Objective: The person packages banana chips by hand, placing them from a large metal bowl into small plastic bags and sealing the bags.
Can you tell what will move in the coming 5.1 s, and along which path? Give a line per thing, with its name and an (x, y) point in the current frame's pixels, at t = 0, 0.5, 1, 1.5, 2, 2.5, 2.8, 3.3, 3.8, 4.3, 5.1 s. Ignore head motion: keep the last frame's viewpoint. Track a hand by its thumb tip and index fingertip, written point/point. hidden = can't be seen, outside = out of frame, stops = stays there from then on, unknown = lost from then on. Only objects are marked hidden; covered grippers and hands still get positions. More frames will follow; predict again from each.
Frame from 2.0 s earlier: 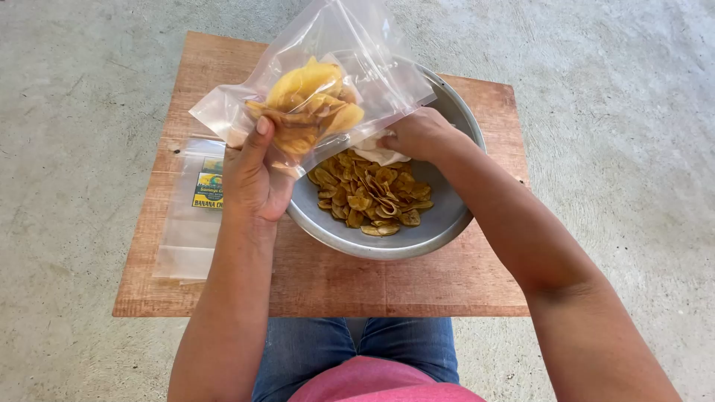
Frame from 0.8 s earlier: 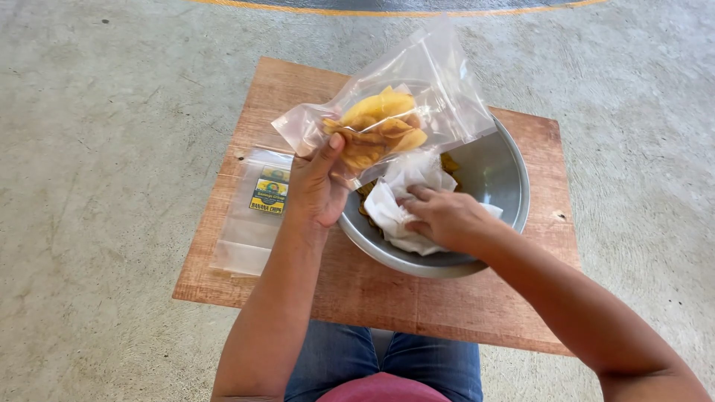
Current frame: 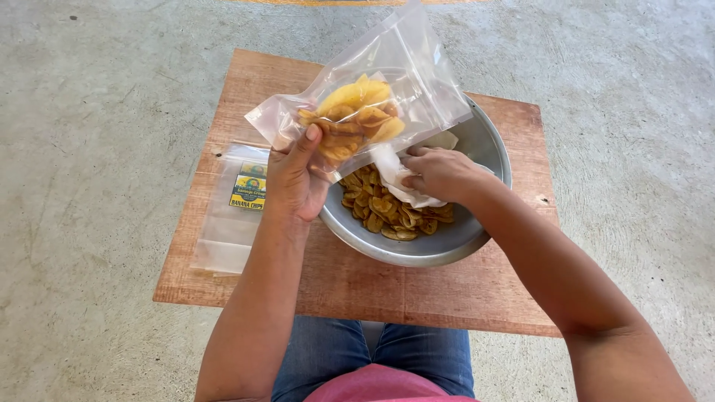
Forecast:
clear zip bag of banana chips: (363, 105) (357, 104) (359, 106) (356, 110) (356, 110) (355, 116) (366, 125) (380, 141) (384, 142) (395, 151) (403, 153)
white paper towel: (411, 170) (457, 118) (453, 135) (465, 131) stops
yellow banana chip with dark center line: hidden hidden hidden hidden hidden (467, 160) (510, 114) (457, 126) (446, 133) (424, 143) (425, 139)
left hand: (313, 129)/(316, 114) (312, 128)/(313, 107) (314, 128)/(312, 114) (314, 128)/(311, 111) (315, 129)/(311, 110) (319, 133)/(315, 118) (324, 136)/(322, 117) (339, 147)/(341, 125) (345, 147)/(344, 120) (354, 152)/(354, 147) (374, 163)/(373, 140)
right hand: (402, 179)/(401, 158) (440, 142)/(451, 135) (430, 157)/(433, 135) (433, 209)/(428, 200) (427, 199)/(427, 195) (490, 156)/(486, 152) (540, 103)/(543, 99) (488, 115)/(489, 110) (483, 124)/(484, 114) (454, 144)/(455, 135) (453, 137)/(453, 133)

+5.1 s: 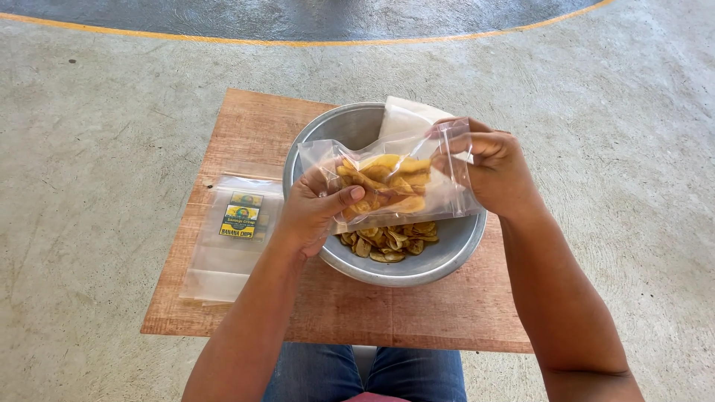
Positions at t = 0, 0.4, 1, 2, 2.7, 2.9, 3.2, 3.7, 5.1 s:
clear zip bag of banana chips: (388, 180) (386, 181) (395, 183) (395, 182) (394, 174) (377, 164) (326, 126) (338, 136) (372, 174)
left hand: (360, 189)/(359, 169) (360, 190)/(359, 168) (368, 195)/(366, 171) (364, 193)/(365, 174) (356, 190)/(361, 167) (339, 188)/(344, 164) (292, 172)/(301, 151) (305, 173)/(308, 153) (342, 192)/(337, 164)
right hand: (432, 164)/(432, 160) (430, 167)/(429, 161) (436, 162)/(442, 157) (426, 165)/(426, 158) (428, 153)/(419, 140) (450, 136)/(440, 119) (438, 161)/(432, 154) (407, 206)/(408, 201) (516, 155)/(507, 153)

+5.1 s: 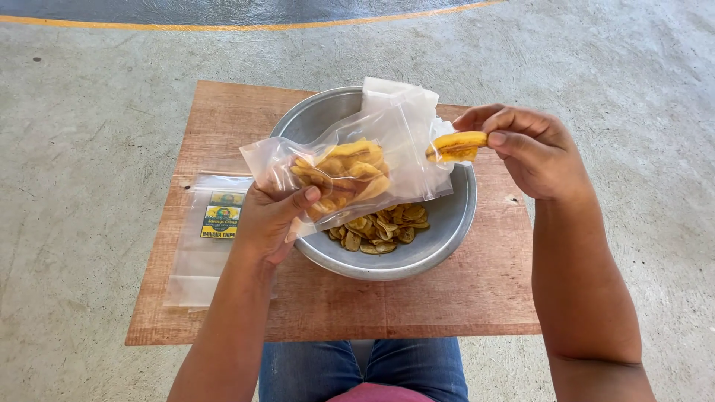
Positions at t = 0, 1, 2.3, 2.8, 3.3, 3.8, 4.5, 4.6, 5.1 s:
clear zip bag of banana chips: (346, 168) (368, 176) (383, 180) (381, 172) (381, 174) (380, 178) (349, 145) (331, 130) (311, 124)
long orange-brown banana chip: (457, 146) (393, 201) (409, 197) (420, 186) (422, 190) (414, 191) (381, 163) (358, 142) (337, 130)
left hand: (315, 190)/(309, 159) (338, 192)/(334, 159) (351, 195)/(349, 181) (352, 201)/(351, 171) (352, 203)/(352, 168) (351, 202)/(352, 174) (323, 186)/(324, 175) (306, 174)/(306, 150) (280, 168)/(278, 150)
right hand: (492, 138)/(483, 136) (422, 196)/(412, 185) (425, 167)/(413, 151) (421, 140)/(421, 134) (430, 154)/(431, 149) (418, 154)/(420, 152) (446, 120)/(438, 105) (448, 115)/(440, 98) (394, 189)/(383, 132)

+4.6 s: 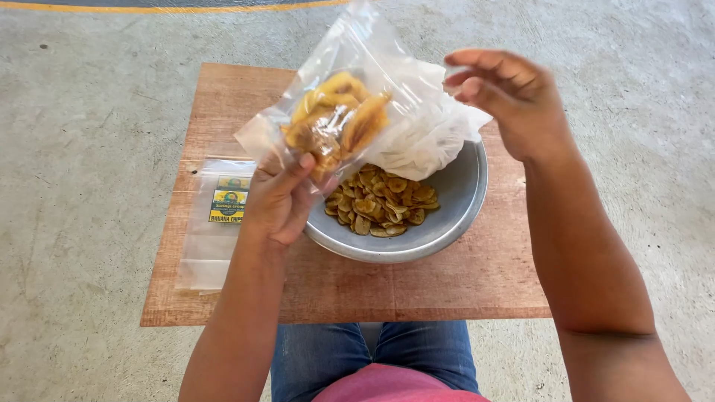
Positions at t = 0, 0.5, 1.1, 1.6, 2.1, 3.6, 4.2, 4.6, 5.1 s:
clear zip bag of banana chips: (337, 108) (317, 103) (336, 106) (346, 114) (342, 111) (335, 112) (336, 109) (335, 106) (331, 104)
white paper towel: (422, 123) (411, 126) (374, 194) (378, 200) (378, 187) (388, 174) (385, 173) (387, 169) (378, 182)
long orange-brown banana chip: (365, 122) (344, 109) (365, 119) (377, 131) (373, 123) (366, 121) (367, 118) (364, 114) (358, 112)
left hand: (311, 156)/(311, 131) (285, 150)/(283, 131) (301, 153)/(299, 133) (311, 159)/(308, 133) (307, 153)/(302, 130) (304, 156)/(299, 134) (304, 153)/(298, 130) stops
right hand: (462, 90)/(453, 72) (404, 171)/(391, 112) (378, 217)/(354, 186) (380, 223)/(358, 202) (379, 197)/(370, 174) (393, 190)/(384, 176) (380, 198)/(377, 174) (387, 192)/(382, 183) (381, 203)/(372, 190)

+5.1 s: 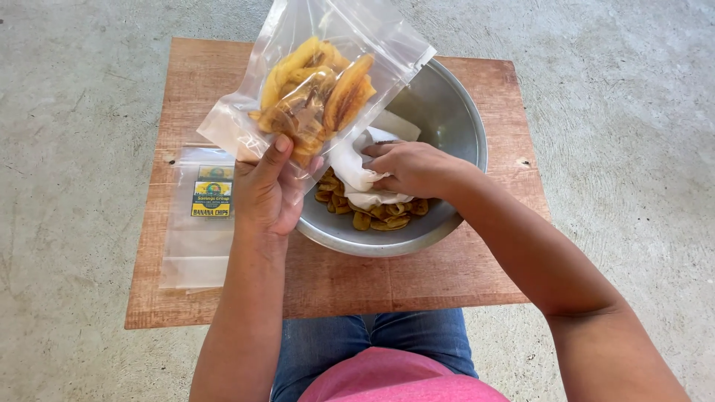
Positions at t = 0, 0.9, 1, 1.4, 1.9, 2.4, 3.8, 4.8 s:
white paper towel: (372, 168) (399, 99) (384, 124) (398, 112) (409, 84) (417, 94) (389, 132) (380, 128)
right hand: (375, 190)/(365, 176) (398, 112)/(397, 90) (385, 135)/(381, 119) (399, 122)/(401, 115) (408, 107)/(412, 96) (414, 96)/(419, 84) (391, 158)/(380, 158) (377, 147)/(352, 140)

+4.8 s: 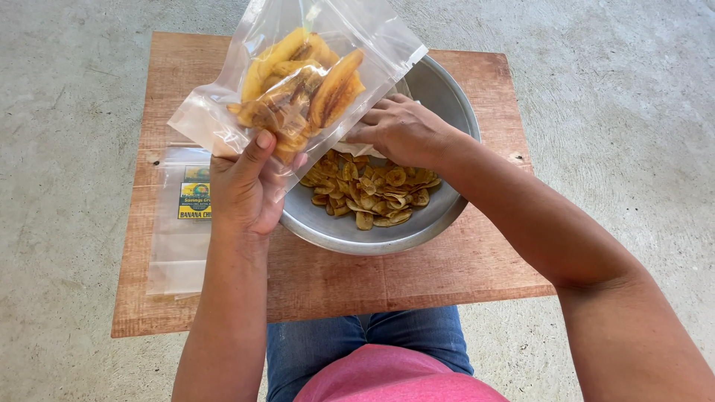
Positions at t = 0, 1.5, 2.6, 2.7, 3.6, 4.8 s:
clear zip bag of banana chips: (299, 82) (285, 85) (289, 87) (288, 87) (289, 87) (331, 147)
long orange-brown banana chip: (336, 88) (326, 94) (332, 95) (332, 95) (334, 93) (366, 176)
oval golden banana chip: hidden hidden hidden hidden (381, 169) (450, 115)
left hand: (267, 133)/(263, 109) (256, 134)/(246, 108) (259, 135)/(249, 107) (259, 135)/(248, 106) (261, 134)/(254, 107) (289, 178)/(288, 147)
right hand: (366, 144)/(341, 137) (411, 172)/(414, 167) (375, 179)/(376, 171) (381, 172)/(380, 164) (386, 165)/(387, 154) (471, 126)/(465, 102)

